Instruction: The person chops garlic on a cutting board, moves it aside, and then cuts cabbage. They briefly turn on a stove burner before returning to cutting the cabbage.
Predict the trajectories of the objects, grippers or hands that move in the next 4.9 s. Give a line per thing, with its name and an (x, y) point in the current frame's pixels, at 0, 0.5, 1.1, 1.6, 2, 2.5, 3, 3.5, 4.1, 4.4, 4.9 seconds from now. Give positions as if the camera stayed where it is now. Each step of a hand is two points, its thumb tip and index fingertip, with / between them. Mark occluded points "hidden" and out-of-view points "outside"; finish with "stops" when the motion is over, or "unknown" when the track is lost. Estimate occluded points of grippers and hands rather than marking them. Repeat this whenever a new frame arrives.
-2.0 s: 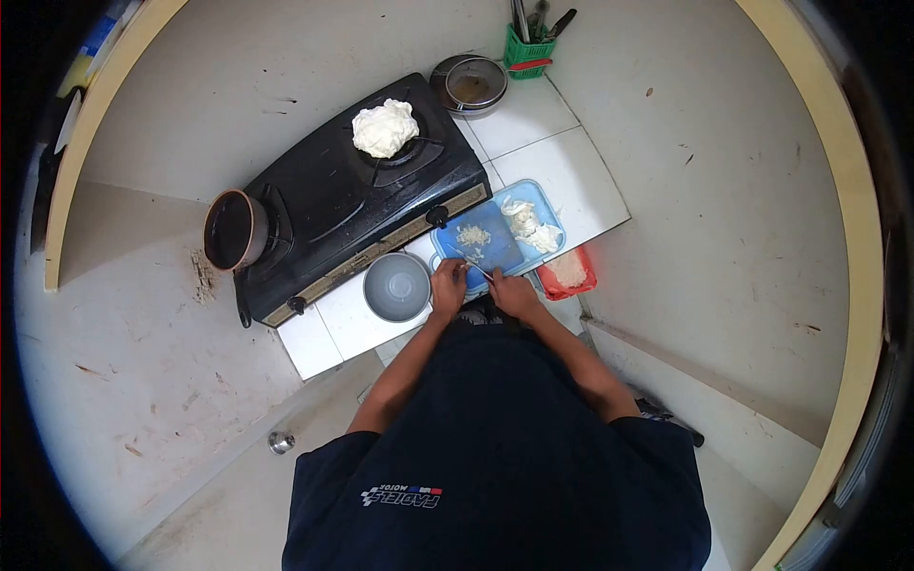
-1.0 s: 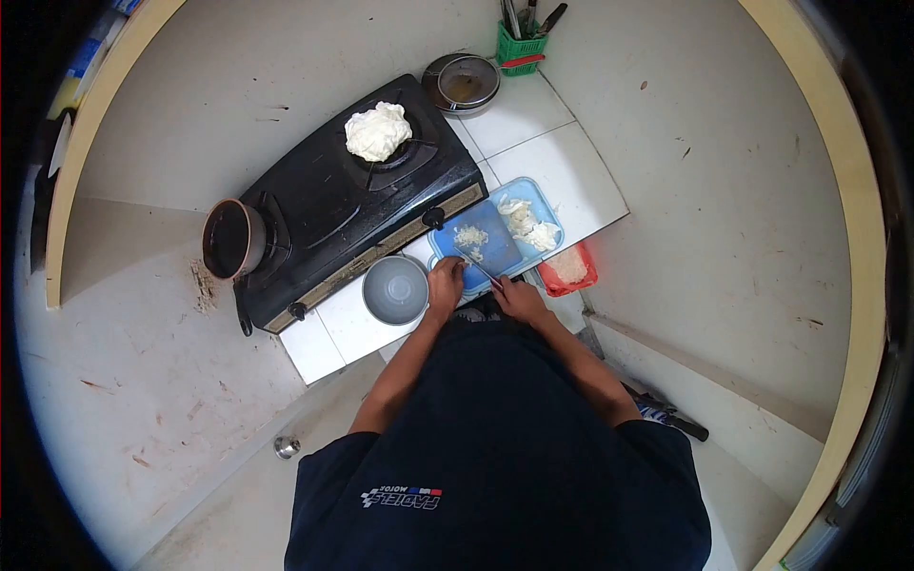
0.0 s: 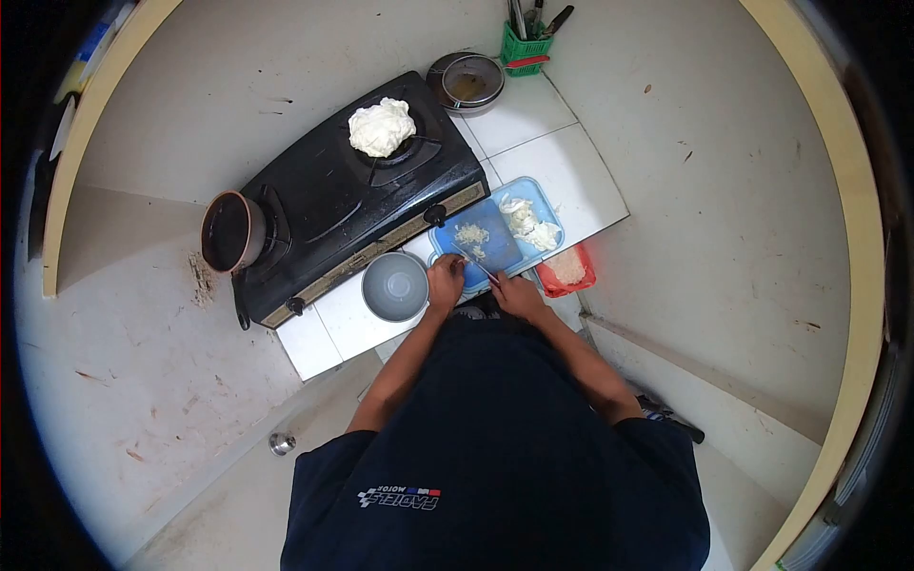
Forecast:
right hand: (492, 286)/(501, 279) (486, 283)/(497, 276) (494, 284)/(504, 277) (481, 280)/(492, 273) (481, 280)/(492, 275) (510, 282)/(518, 273) (497, 276)/(506, 269) (489, 284)/(499, 275) stops

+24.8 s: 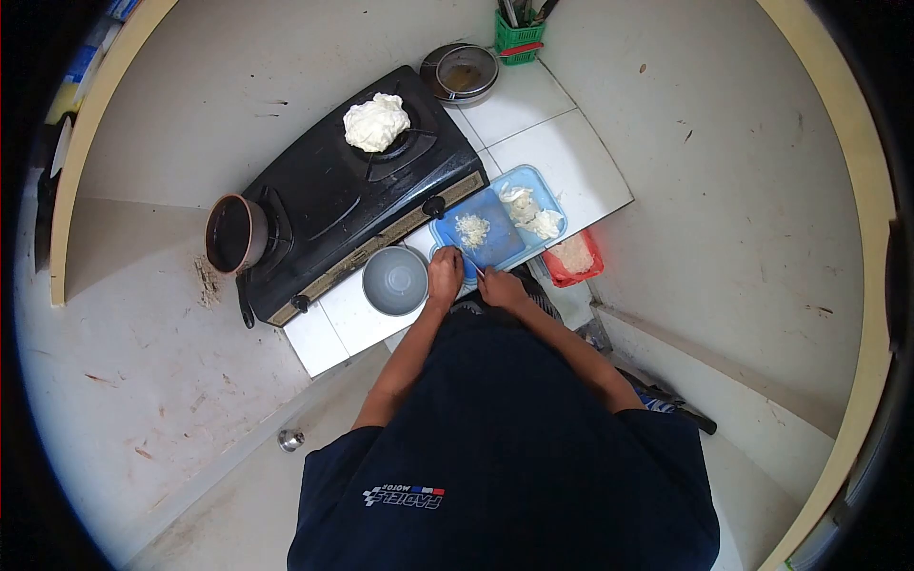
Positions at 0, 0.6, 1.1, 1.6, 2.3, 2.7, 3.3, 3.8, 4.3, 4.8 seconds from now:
red-handled kitchen knife: (476, 267) (480, 268) (481, 268) (490, 267) (480, 237) (510, 243) (561, 276) (564, 274) (574, 267) (584, 264)
left hand: (457, 255)/(457, 255) (456, 258)/(458, 253) (454, 256)/(458, 253) (452, 258)/(454, 246) (479, 262)/(488, 229) (458, 251)/(458, 216) (518, 241)/(523, 221) (525, 232)/(527, 205) (517, 217)/(530, 199) (515, 204)/(522, 192)
right hand: (478, 279)/(490, 277) (483, 284)/(495, 279) (483, 282)/(495, 278) (496, 282)/(508, 277) (501, 254)/(506, 244) (523, 264)/(531, 258) (556, 290)/(564, 286) (562, 290)/(568, 288) (570, 280)/(577, 272) (580, 278)/(586, 271)

